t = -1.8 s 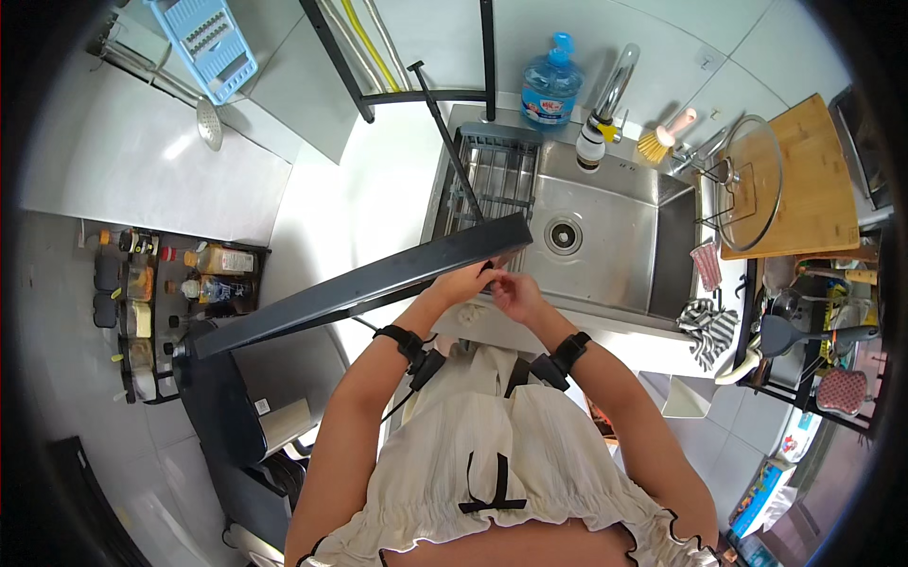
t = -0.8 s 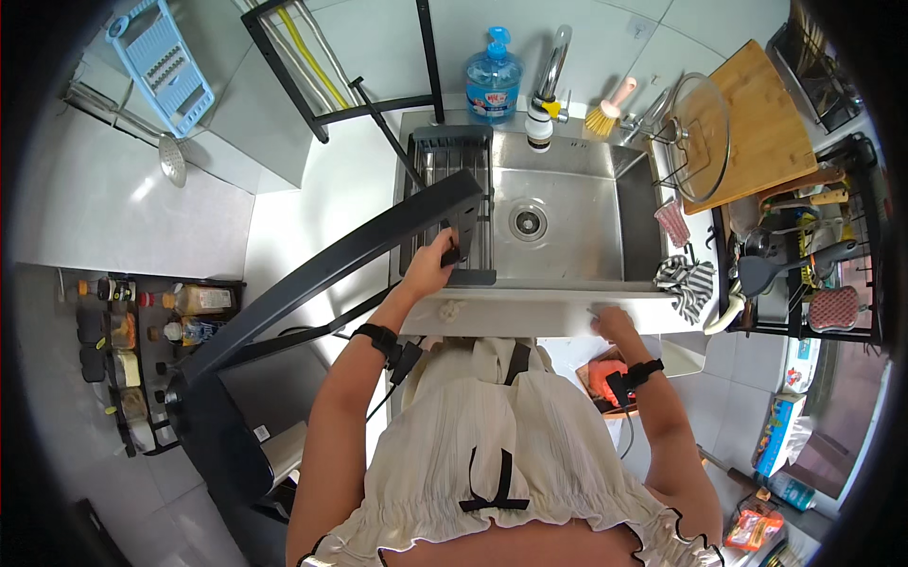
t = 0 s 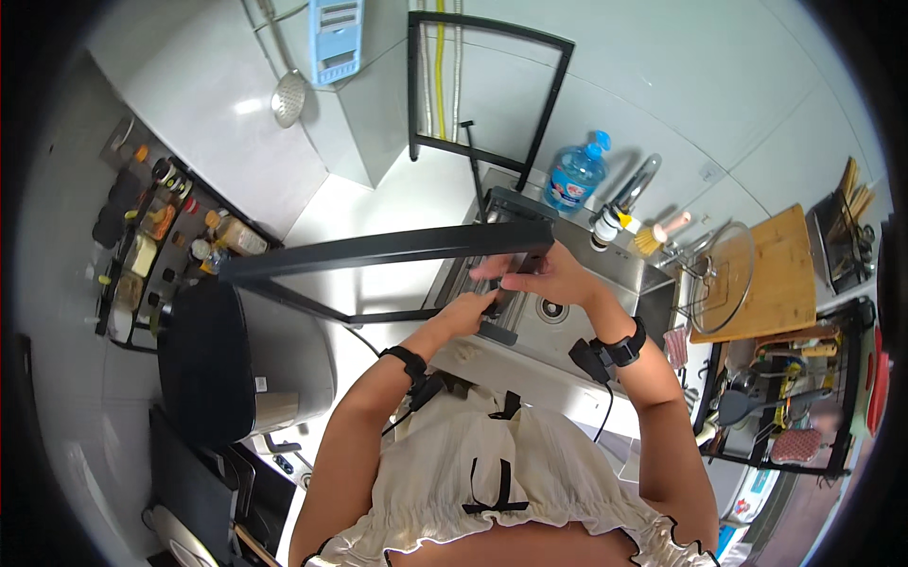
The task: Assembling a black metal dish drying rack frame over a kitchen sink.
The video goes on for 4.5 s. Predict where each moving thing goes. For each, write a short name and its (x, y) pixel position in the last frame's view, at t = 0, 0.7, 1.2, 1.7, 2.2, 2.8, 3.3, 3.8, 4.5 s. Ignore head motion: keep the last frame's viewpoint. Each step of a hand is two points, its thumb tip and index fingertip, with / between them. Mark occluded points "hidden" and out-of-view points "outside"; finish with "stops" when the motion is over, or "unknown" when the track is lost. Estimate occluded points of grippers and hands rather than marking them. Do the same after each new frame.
black metal side frame with attached rod: (383, 262) (273, 231) (258, 247) (263, 245) (265, 242) (265, 238) (287, 218) (300, 214) (300, 191)
black metal side frame: (482, 92) (482, 92) (482, 92) (482, 92) (482, 92) (489, 91) (499, 112) (538, 158) (566, 200)
left hand: (480, 317)/(497, 297) (421, 299)/(414, 279) (374, 311)/(365, 294) (352, 321)/(348, 315) (340, 325)/(338, 320) (340, 327)/(336, 321) (333, 317)/(330, 310) (336, 315)/(332, 311) (323, 289)/(319, 277)
right hand: (505, 291)/(483, 241) (345, 308)/(338, 273) (284, 313)/(276, 287) (373, 255)/(382, 208) (550, 129)/(583, 117) (553, 92)/(575, 83) (562, 130)/(582, 124) (615, 215)/(634, 211) (670, 293)/(685, 286)

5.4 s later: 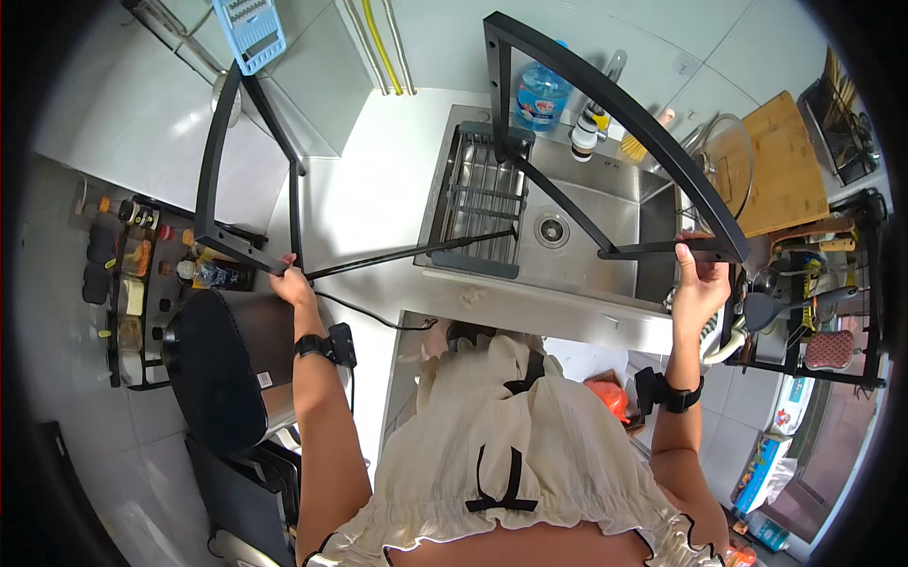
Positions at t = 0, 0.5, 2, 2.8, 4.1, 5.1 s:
black metal side frame with attached rod: (255, 184) (253, 183) (243, 191) (239, 195) (249, 194) (265, 187)
black metal side frame: (603, 149) (607, 162) (699, 178) (583, 142) (639, 178) (569, 218)
left hand: (292, 270)/(287, 261) (295, 272)/(278, 262) (478, 247)/(483, 242) (479, 280)/(491, 268) (513, 310)/(507, 301) (542, 323)/(544, 298)
right hand: (682, 246)/(693, 237) (671, 254)/(685, 246) (738, 275)/(751, 266) (595, 170)/(614, 168) (627, 244)/(650, 240) (530, 307)/(562, 293)

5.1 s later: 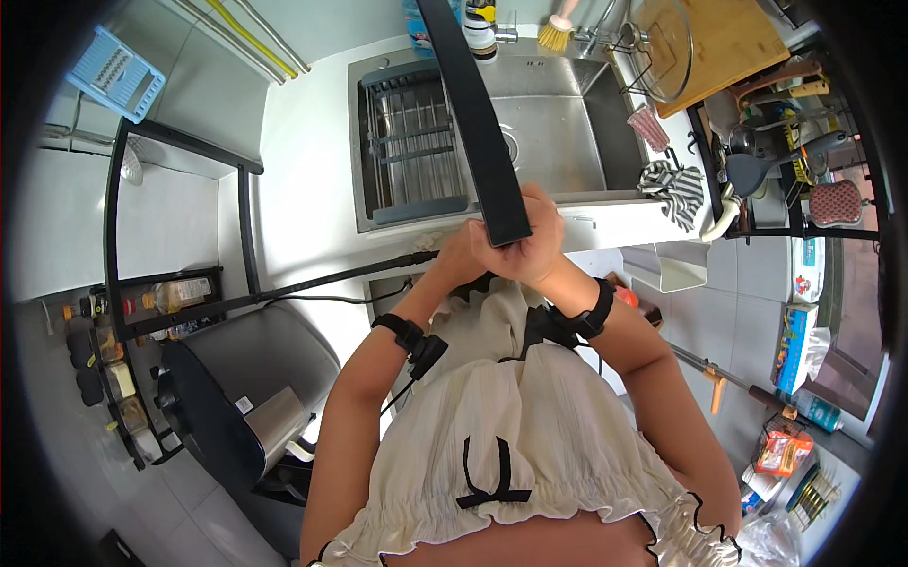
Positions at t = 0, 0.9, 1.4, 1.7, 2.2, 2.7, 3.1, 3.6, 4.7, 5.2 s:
black metal side frame with attached rod: (182, 227) (175, 241) (177, 235) (181, 233) (193, 228) (199, 212) (200, 205) (198, 211) (207, 219) (200, 227)
black metal side frame: (475, 120) (504, 105) (493, 105) (445, 113) (414, 121) (388, 138) (385, 142) (382, 146) (386, 141) (411, 142)
black and white striped cloth: (672, 191) (672, 191) (672, 191) (672, 191) (672, 191) (666, 193) (711, 185) (680, 207) stops
left hand: (506, 247)/(500, 219) (487, 254)/(483, 237) (503, 247)/(495, 220) (486, 251)/(489, 232) (489, 258)/(486, 245) (486, 261)/(483, 247) (485, 264)/(484, 249) (484, 268)/(482, 252) (489, 265)/(487, 246) (494, 259)/(493, 244)
right hand: (468, 234)/(493, 206) (505, 215)/(523, 211) (478, 212)/(509, 202) (467, 260)/(489, 214) (549, 190)/(544, 169) (664, 189)/(665, 177) (738, 196)/(742, 186) (677, 175)/(680, 179) (504, 252)/(501, 250) (506, 248)/(504, 247)

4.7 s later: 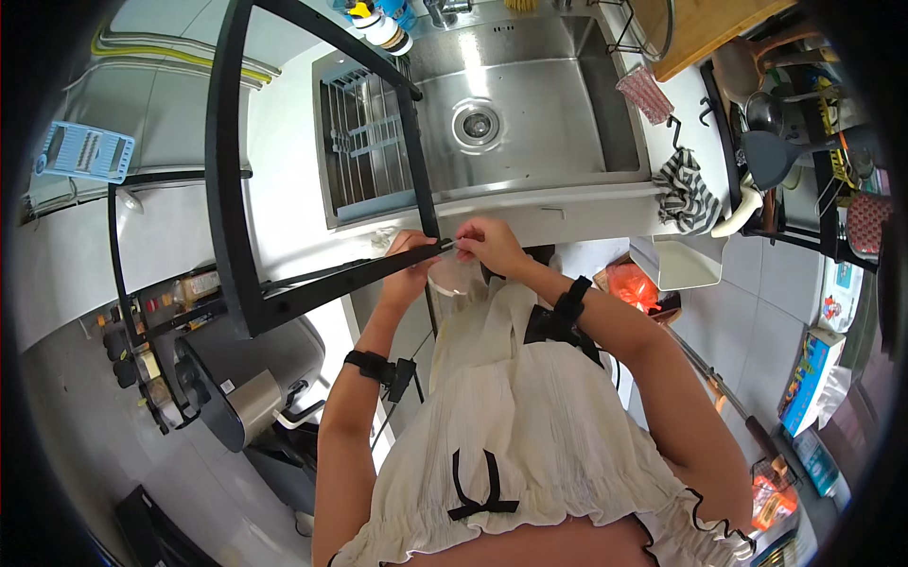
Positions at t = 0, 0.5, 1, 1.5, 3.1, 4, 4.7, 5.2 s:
black metal side frame: (324, 149) (347, 145) (376, 134) (404, 116) (456, 86) (436, 96) (406, 91) (394, 83)
left hand: (440, 259)/(432, 242) (444, 254)/(439, 240) (442, 251)/(438, 235) (446, 253)/(437, 232) (458, 258)/(449, 234) (452, 257)/(448, 230) (450, 257)/(442, 234) (441, 251)/(438, 222)
right hand: (461, 244)/(459, 241) (462, 241)/(461, 239) (463, 245)/(464, 239) (467, 237)/(466, 234) (483, 237)/(479, 234) (466, 247)/(448, 231) (441, 260)/(441, 233) (419, 239)/(423, 221)

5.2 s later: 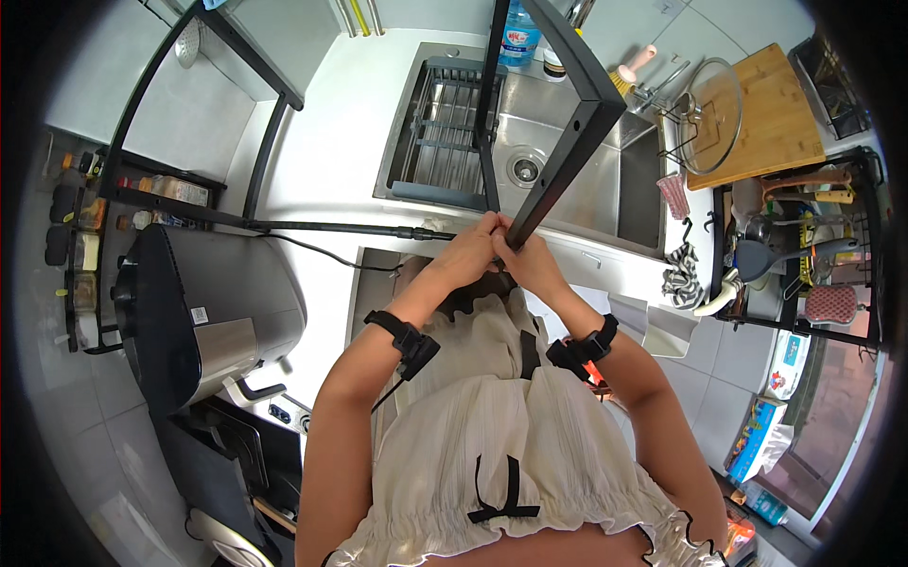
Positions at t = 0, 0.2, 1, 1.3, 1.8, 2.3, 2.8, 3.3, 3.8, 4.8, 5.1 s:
black metal side frame: (539, 99) (552, 100) (550, 108) (528, 108) (525, 108) (508, 107) (557, 116) (502, 102) (499, 111) (494, 118) (501, 122)
left hand: (500, 260)/(509, 232) (485, 251)/(500, 232) (482, 255)/(492, 242) (480, 254)/(494, 236) (487, 262)/(493, 240) (489, 262)/(489, 245) (486, 257)/(491, 234) stops
right hand: (496, 238)/(496, 225) (508, 236)/(508, 217) (507, 223)/(511, 205) (498, 227)/(503, 218) (498, 230)/(502, 225) (486, 230)/(495, 216) (491, 224)/(495, 217) (474, 223)/(483, 219) (474, 232)/(484, 225) (496, 250)/(496, 250) (497, 250)/(497, 250)

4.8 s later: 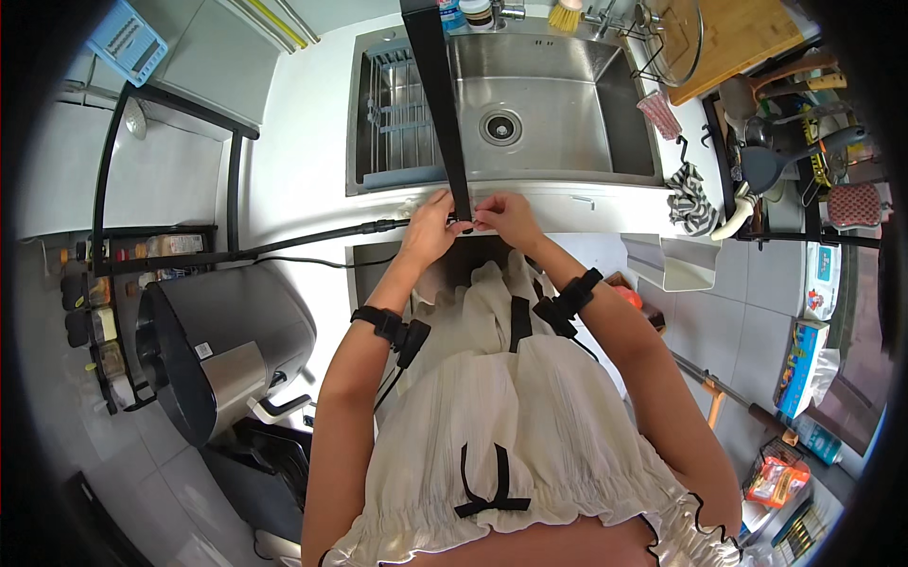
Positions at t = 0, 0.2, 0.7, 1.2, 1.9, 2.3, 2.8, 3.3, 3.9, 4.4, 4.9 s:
black metal side frame: (437, 85) (445, 87) (461, 90) (457, 86) (388, 91) (416, 93) (429, 86) (426, 88) (427, 82) (443, 74) (453, 79)

